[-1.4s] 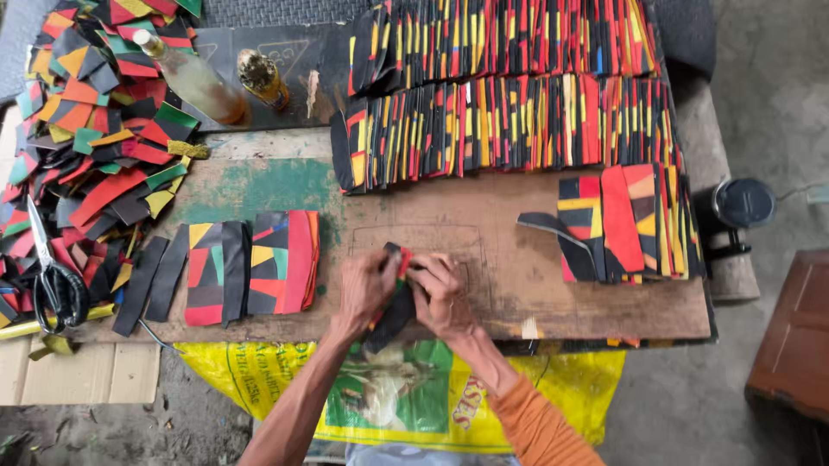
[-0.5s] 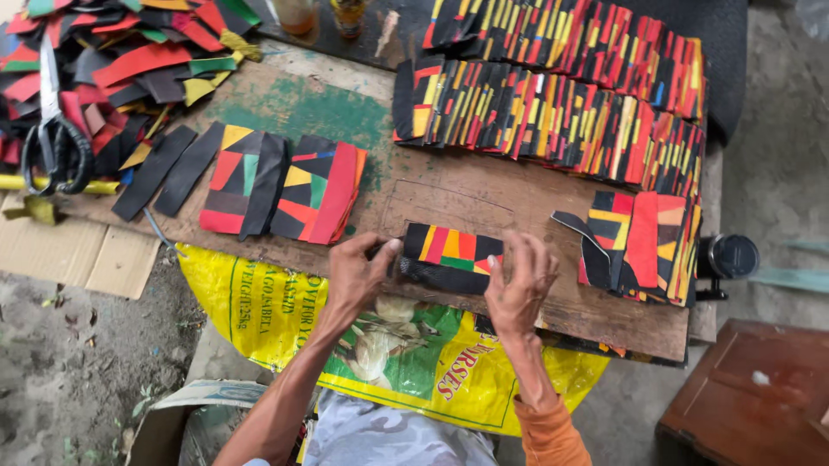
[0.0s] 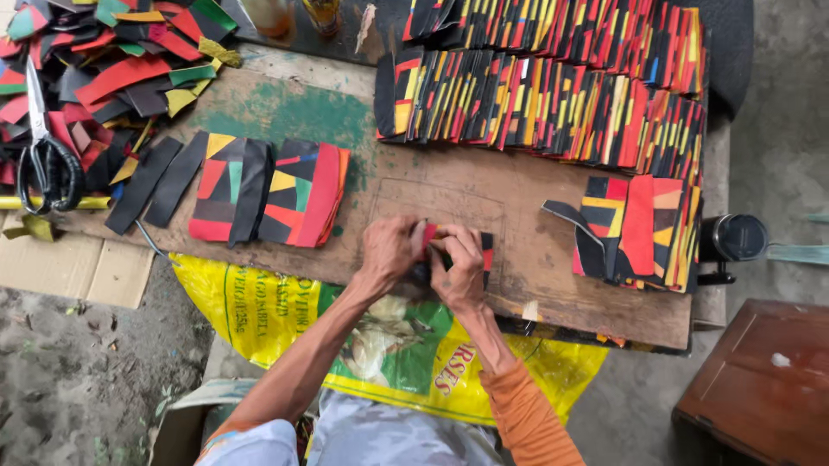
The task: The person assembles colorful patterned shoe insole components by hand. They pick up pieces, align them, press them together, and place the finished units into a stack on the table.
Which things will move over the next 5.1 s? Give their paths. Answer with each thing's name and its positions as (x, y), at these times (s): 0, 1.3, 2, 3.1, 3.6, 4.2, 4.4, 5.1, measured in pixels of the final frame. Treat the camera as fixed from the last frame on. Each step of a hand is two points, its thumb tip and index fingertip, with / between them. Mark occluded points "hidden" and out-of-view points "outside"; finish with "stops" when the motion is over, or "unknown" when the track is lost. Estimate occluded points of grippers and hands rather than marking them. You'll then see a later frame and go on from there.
patchwork leather panel with black edge strip: (443, 259) (443, 255) (442, 259) (422, 240) (405, 254) (421, 259) (424, 258) (446, 248)
left hand: (424, 248)/(419, 245) (432, 215)/(427, 216) (401, 189)/(391, 188) (415, 237)/(410, 212) (408, 280)/(410, 264) (407, 298)/(412, 251) (407, 299)/(411, 247) (378, 236)/(356, 201)
right hand: (436, 261)/(439, 257) (466, 261)/(466, 253) (508, 269)/(507, 256) (473, 277)/(452, 268) (437, 283)/(431, 279) (433, 298)/(424, 281) (434, 298)/(425, 281) (492, 277)/(498, 266)

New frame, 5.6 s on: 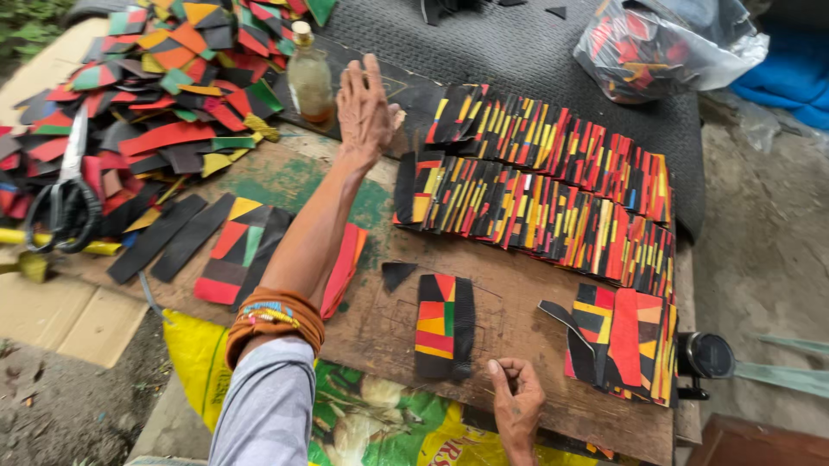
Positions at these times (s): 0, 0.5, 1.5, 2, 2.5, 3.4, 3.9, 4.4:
patchwork leather panel with black edge strip: (444, 325) (444, 325) (444, 325) (444, 325) (447, 316) (449, 315) (458, 295) (471, 295)
small glass jar of amber glue: (369, 121) (392, 130) (552, 366) (519, 348) stops
glue-crusted yellow jar lid: hidden hidden (399, 319) (367, 326) stops
left hand: (396, 107)/(367, 54) (411, 141)/(395, 108) (428, 323)/(408, 317) (415, 354)/(396, 307) (451, 355)/(424, 306) (452, 334)/(454, 320) (449, 336)/(460, 320) (460, 345)/(472, 330)
right hand: (493, 366)/(498, 367) (503, 354)/(513, 341) (518, 358)/(548, 339) (518, 377)/(563, 335) (551, 385)/(534, 364) (563, 400)/(552, 383) (477, 389)/(511, 345) (470, 394)/(516, 345)

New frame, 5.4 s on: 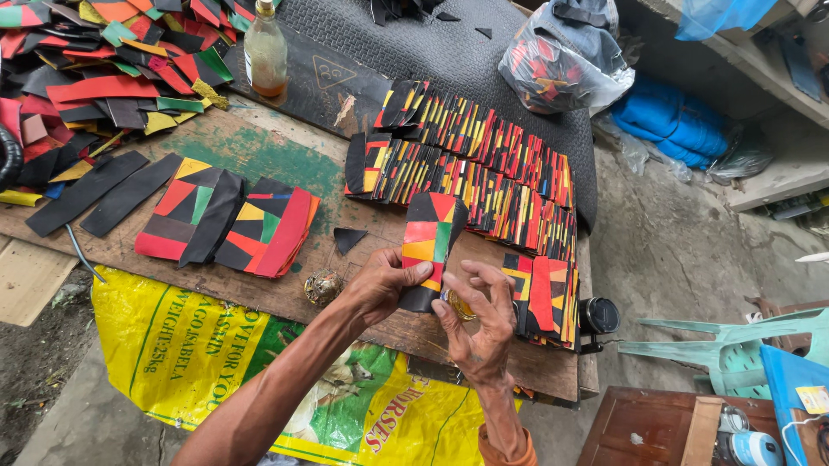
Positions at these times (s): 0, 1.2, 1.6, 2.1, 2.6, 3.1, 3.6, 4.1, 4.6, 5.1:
patchwork leather panel with black edge strip: (431, 250) (427, 250) (426, 247) (428, 252) (425, 250) (424, 250) (425, 251) (424, 249) (408, 235) (319, 228)
glue-crusted yellow jar lid: (323, 287) (323, 287) (323, 287) (323, 287) (323, 287) (323, 287) (323, 287) (323, 287) (323, 287) (410, 301)
left hand: (426, 266)/(435, 262) (422, 262)/(430, 259) (420, 259)/(429, 257) (425, 270)/(432, 262) (422, 265)/(430, 258) (419, 262)/(428, 260) (424, 271)/(432, 262) (424, 271)/(431, 262) (413, 258)/(417, 247) (323, 256)/(323, 232)
right hand: (437, 302)/(449, 279) (432, 304)/(441, 278) (438, 310)/(441, 289) (446, 293)/(450, 266) (446, 304)/(444, 283) (439, 309)/(439, 285) (452, 301)/(453, 272) (447, 298)/(446, 272) (441, 304)/(435, 272) (326, 311)/(339, 269)

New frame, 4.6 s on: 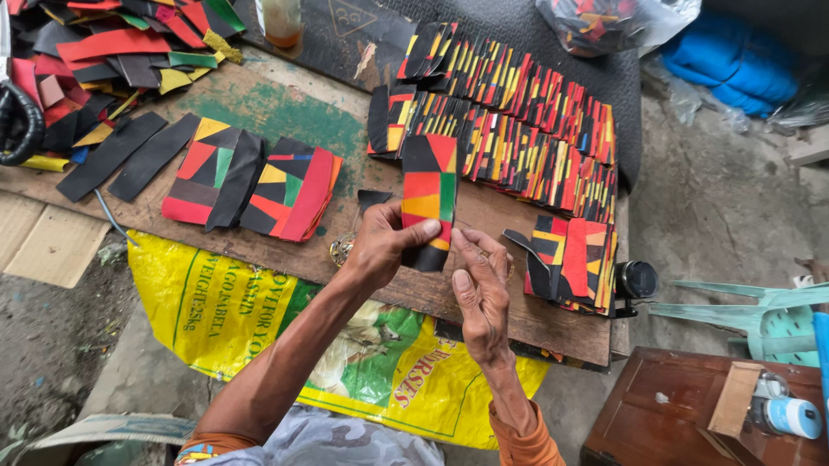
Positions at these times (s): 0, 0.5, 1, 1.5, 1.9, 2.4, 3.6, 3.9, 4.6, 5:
patchwork leather panel with black edge strip: (429, 201) (334, 194) (215, 77) (195, 68) stops
small glass jar of amber glue: (485, 268) (485, 268) (485, 268) (485, 268) (468, 298) (452, 324) (436, 277) (439, 256) (425, 242) (458, 289)
glue-crusted yellow jar lid: (342, 252) (436, 265) (523, 276) (505, 278) (501, 293) (490, 303) (449, 256) (449, 234) (437, 218) (478, 264)
left hand: (433, 224)/(438, 213) (340, 222)/(340, 197) (227, 83)/(217, 65) (367, 253)/(372, 241) (477, 328)/(473, 273) (441, 330)/(461, 345) (436, 318)/(440, 291) (444, 299)/(439, 254) (438, 269)/(428, 236) (457, 319)/(455, 288)
right hand: (462, 274)/(457, 240) (344, 276)/(356, 235) (507, 291)/(551, 260) (480, 291)/(520, 252) (486, 295)/(511, 259) (511, 297)/(504, 254) (508, 276)/(510, 234) (444, 305)/(465, 260) (510, 284)/(560, 243) (457, 252)/(471, 208)

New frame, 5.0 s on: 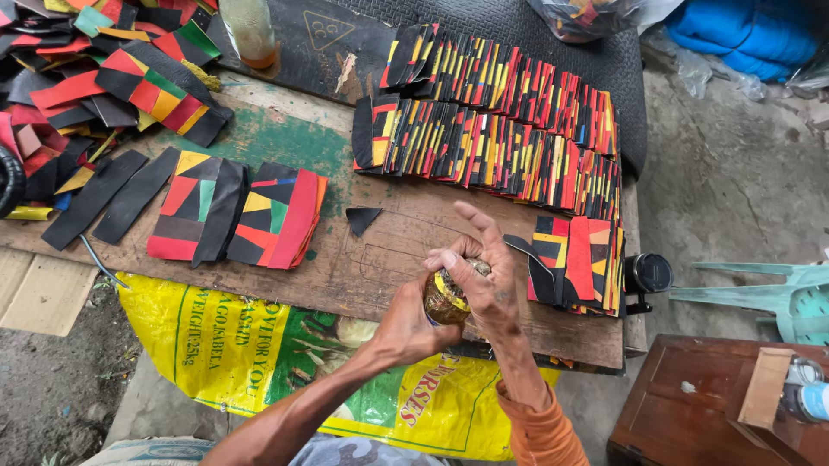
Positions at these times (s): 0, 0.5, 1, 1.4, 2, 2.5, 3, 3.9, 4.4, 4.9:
small glass jar of amber glue: (446, 302) (443, 342) (428, 328) (436, 301) (415, 276) (325, 77) (323, 62) stops
glue-crusted yellow jar lid: (464, 276) (468, 304) (455, 294) (455, 286) (433, 260) (327, 52) (324, 45) (318, 32) stops
narrow multicolored patchwork strip: (549, 247) (549, 247) (549, 247) (549, 247) (549, 247) (549, 247) (549, 247) (565, 221) (577, 220) (455, 251)
curved black leather strip: (534, 263) (534, 263) (534, 263) (534, 263) (534, 263) (534, 263) (534, 263) (554, 223) (566, 226) (425, 257)
thin wooden glue stick: hidden hidden (424, 266) (438, 278) (456, 292) (468, 302) (480, 304) hidden hidden hidden
left hand: (453, 324)/(449, 290) (422, 355)/(482, 371) (433, 351)/(455, 340) (446, 327)/(438, 257) (422, 291)/(414, 245) (348, 85)/(311, 60) (340, 70)/(316, 39) (556, 284)/(564, 253) (558, 253)/(582, 236) (420, 317)/(447, 295)
right hand: (445, 258)/(458, 206) (459, 298)/(436, 249) (441, 283)/(423, 250) (441, 259)/(441, 229) (433, 293)/(445, 244) (437, 289)/(454, 290) (501, 299)/(503, 305) (599, 270)/(608, 238) (578, 271)/(605, 238) (586, 263)/(606, 241)

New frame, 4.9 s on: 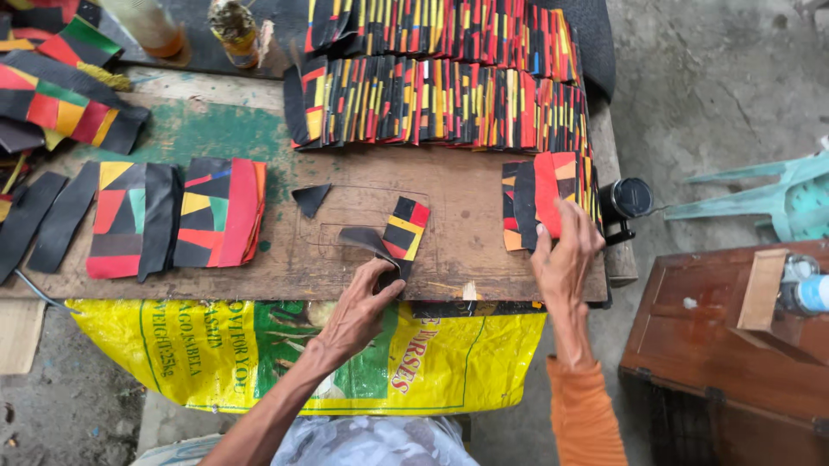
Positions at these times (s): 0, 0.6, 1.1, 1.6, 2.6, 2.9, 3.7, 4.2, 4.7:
narrow multicolored patchwork strip: (404, 234) (390, 248) (358, 275) (372, 299) (339, 252) (349, 250) (363, 221) stops
curved black leather strip: (372, 246) (434, 237) (442, 298) (406, 275) (423, 242) (420, 240) (419, 218) stops
left hand: (380, 306)/(401, 281) (370, 303)/(373, 275) (346, 240)/(323, 213) (387, 258)/(389, 264) (347, 276)/(341, 235) (363, 283)/(355, 239) (371, 272)/(371, 229) (376, 272)/(375, 222) (378, 274)/(374, 221)
right hand: (539, 225)/(555, 200) (437, 249)/(440, 238) (439, 300)/(442, 291) (393, 307)/(405, 298) (412, 279)/(415, 238) (407, 277)/(409, 230) (407, 265)/(406, 222) (400, 268)/(399, 216) (398, 266)/(397, 217)

